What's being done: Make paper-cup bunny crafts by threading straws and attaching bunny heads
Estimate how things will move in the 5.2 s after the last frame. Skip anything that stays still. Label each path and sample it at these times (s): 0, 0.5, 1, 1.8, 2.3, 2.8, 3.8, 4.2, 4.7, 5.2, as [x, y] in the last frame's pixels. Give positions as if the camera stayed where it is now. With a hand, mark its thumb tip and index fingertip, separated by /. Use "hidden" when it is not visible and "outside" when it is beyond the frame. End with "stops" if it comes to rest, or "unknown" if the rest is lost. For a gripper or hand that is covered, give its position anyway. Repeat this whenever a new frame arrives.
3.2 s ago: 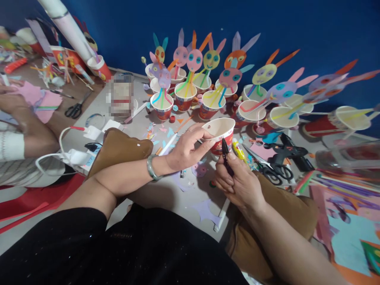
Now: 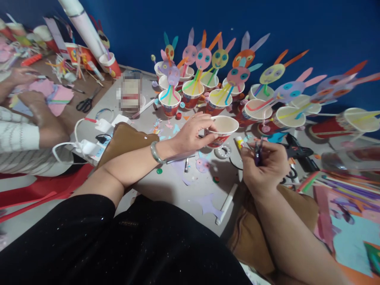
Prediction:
red paper cup: [223, 131] [223, 122] [215, 125] [216, 127] [217, 132] [209, 142] stops
black thread snips: [258, 153] [193, 161] [202, 159] outside [359, 108] [331, 112] [257, 132] [244, 135] hidden hidden
pink and lilac straw bundle: [180, 158] [180, 158] [184, 158] [283, 89] [277, 110] [265, 124] [212, 117] [211, 121] [221, 120] [229, 134]
left hand: [221, 134]/[213, 135] [215, 130]/[215, 129] [217, 126]/[210, 123] [215, 106]/[212, 115] [220, 142]/[208, 141] [217, 121]/[206, 134] [219, 117]/[209, 124] [219, 120]/[210, 125] [222, 126]/[218, 124] [226, 141]/[219, 130]
right hand: [241, 147]/[250, 146] [196, 162]/[193, 149] [201, 161]/[197, 156] [306, 105]/[321, 107] [287, 114]/[313, 117] [278, 115]/[291, 120] [244, 132]/[242, 131] [241, 138]/[239, 134] [226, 135]/[231, 134] [223, 135]/[224, 137]

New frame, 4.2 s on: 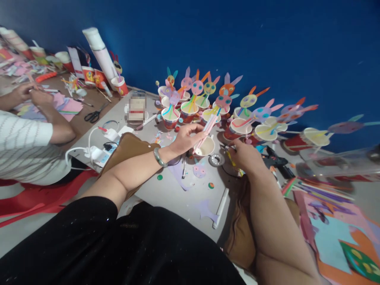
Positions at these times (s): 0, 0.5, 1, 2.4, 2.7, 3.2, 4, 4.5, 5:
red paper cup: [204, 148] [204, 148] [204, 148] [207, 146] [209, 142] [214, 145] [215, 150] [212, 152] [212, 149]
pink and lilac straw bundle: [205, 132] [213, 131] [219, 142] [233, 141] [234, 144] [232, 147] [230, 143] [227, 142] [218, 140]
left hand: [211, 133]/[204, 137] [214, 137]/[210, 136] [217, 148]/[212, 141] [200, 156]/[206, 141] [205, 155]/[210, 138] [211, 160]/[217, 141] [211, 147]/[210, 140] [212, 144]/[207, 145] [210, 145]/[208, 142]
right hand: [229, 149]/[228, 146] [218, 146]/[221, 145] [215, 143]/[216, 146] [218, 137]/[220, 138] [218, 138]/[221, 139] [217, 142]/[217, 144] [217, 141]/[217, 141] [213, 146]/[213, 143] [219, 145]/[217, 142]

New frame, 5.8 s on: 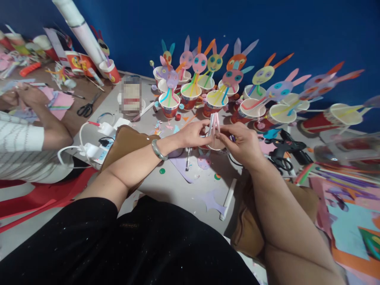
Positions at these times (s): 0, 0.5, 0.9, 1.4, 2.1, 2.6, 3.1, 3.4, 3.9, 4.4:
pink and lilac straw bundle: [214, 126] [216, 126] [214, 127] [212, 128] [208, 129] [210, 130] [210, 131] [207, 128] stops
left hand: [211, 139]/[216, 132] [205, 139]/[217, 131] [219, 137]/[221, 129] [222, 134]/[213, 134] [223, 133]/[214, 131] [225, 136]/[214, 134] [226, 135]/[214, 134] [223, 132]/[211, 132] [217, 135]/[210, 133] [214, 135]/[208, 135]
right hand: [216, 133]/[211, 130] [217, 133]/[211, 131] [217, 136]/[213, 138] [218, 137]/[214, 130] [225, 133]/[225, 139] [224, 133]/[224, 141] [226, 133]/[223, 139] [216, 142]/[218, 137] [215, 141]/[219, 137] [213, 140]/[216, 138]

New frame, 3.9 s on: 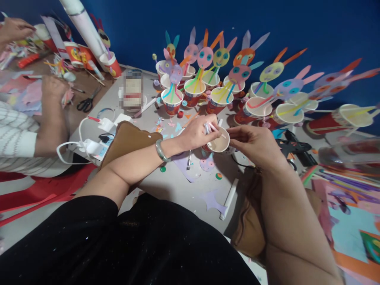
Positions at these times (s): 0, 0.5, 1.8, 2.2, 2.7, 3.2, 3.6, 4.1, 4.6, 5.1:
red paper cup: [217, 141] [213, 138] [214, 143] [215, 142] [218, 143] [218, 144] [218, 146] [217, 145] [217, 130] [216, 130]
pink and lilac straw bundle: [210, 127] [211, 127] [210, 127] [208, 128] [210, 131] [212, 134] [217, 136] [216, 131] [224, 114] [224, 116]
left hand: [221, 133]/[213, 131] [218, 134]/[211, 133] [220, 137]/[216, 136] [220, 135]/[215, 134] [219, 137]/[216, 137] [219, 138]/[216, 139] [222, 141]/[213, 142] [219, 138]/[214, 140] [225, 121]/[220, 114] [223, 148]/[225, 119]
right hand: [218, 140]/[222, 136] [216, 139]/[220, 137] [217, 139]/[219, 139] [223, 142]/[220, 142] [224, 139]/[219, 138] [225, 138]/[218, 138] [222, 139]/[218, 139] [218, 141]/[218, 144] [225, 133]/[226, 136] [226, 133]/[225, 136]

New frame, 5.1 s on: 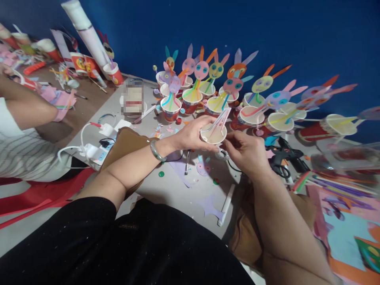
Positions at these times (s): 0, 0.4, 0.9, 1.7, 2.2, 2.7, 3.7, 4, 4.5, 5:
pink and lilac straw bundle: [219, 123] [215, 116] [213, 124] [220, 123] [221, 128] [221, 137] [235, 133] [231, 137] stops
left hand: [219, 154]/[221, 126] [217, 137]/[217, 125] [220, 144]/[216, 132] [216, 141]/[209, 135] [215, 146]/[209, 142] [214, 151]/[208, 147] [218, 158]/[225, 126] [219, 159]/[221, 131] [219, 164]/[220, 131] [220, 164]/[220, 130]
right hand: [222, 140]/[221, 142] [220, 134]/[226, 140] [220, 136]/[226, 138] [224, 140]/[223, 136] [222, 147]/[219, 126] [215, 152]/[209, 138] [227, 135]/[222, 140] [222, 139]/[215, 140] [224, 144]/[214, 142] [224, 142]/[214, 141]

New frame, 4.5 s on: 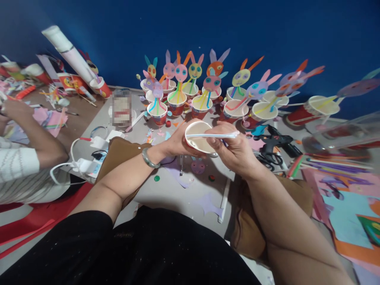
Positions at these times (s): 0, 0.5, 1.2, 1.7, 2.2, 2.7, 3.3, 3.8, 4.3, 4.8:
red paper cup: [199, 138] [199, 138] [199, 138] [200, 138] [200, 138] [198, 140] [201, 142] [201, 146] [202, 143] [211, 133]
pink and lilac straw bundle: [214, 135] [214, 134] [217, 134] [217, 133] [213, 130] [210, 133] [214, 136] [209, 137] [213, 136] [223, 126]
left hand: [207, 160]/[205, 129] [207, 160]/[205, 128] [208, 161]/[205, 129] [207, 160]/[207, 130] [209, 159]/[207, 128] [205, 164]/[208, 129] [208, 164]/[210, 131] [206, 171]/[213, 136] [206, 163]/[210, 131] [200, 127]/[195, 131]
right hand: [206, 141]/[199, 140] [206, 139]/[200, 139] [208, 140]/[201, 140] [207, 137]/[201, 139] [203, 136]/[200, 135] [201, 138]/[195, 139] [195, 145]/[202, 148] [192, 144]/[190, 149] [196, 139]/[202, 147] [205, 128]/[212, 141]

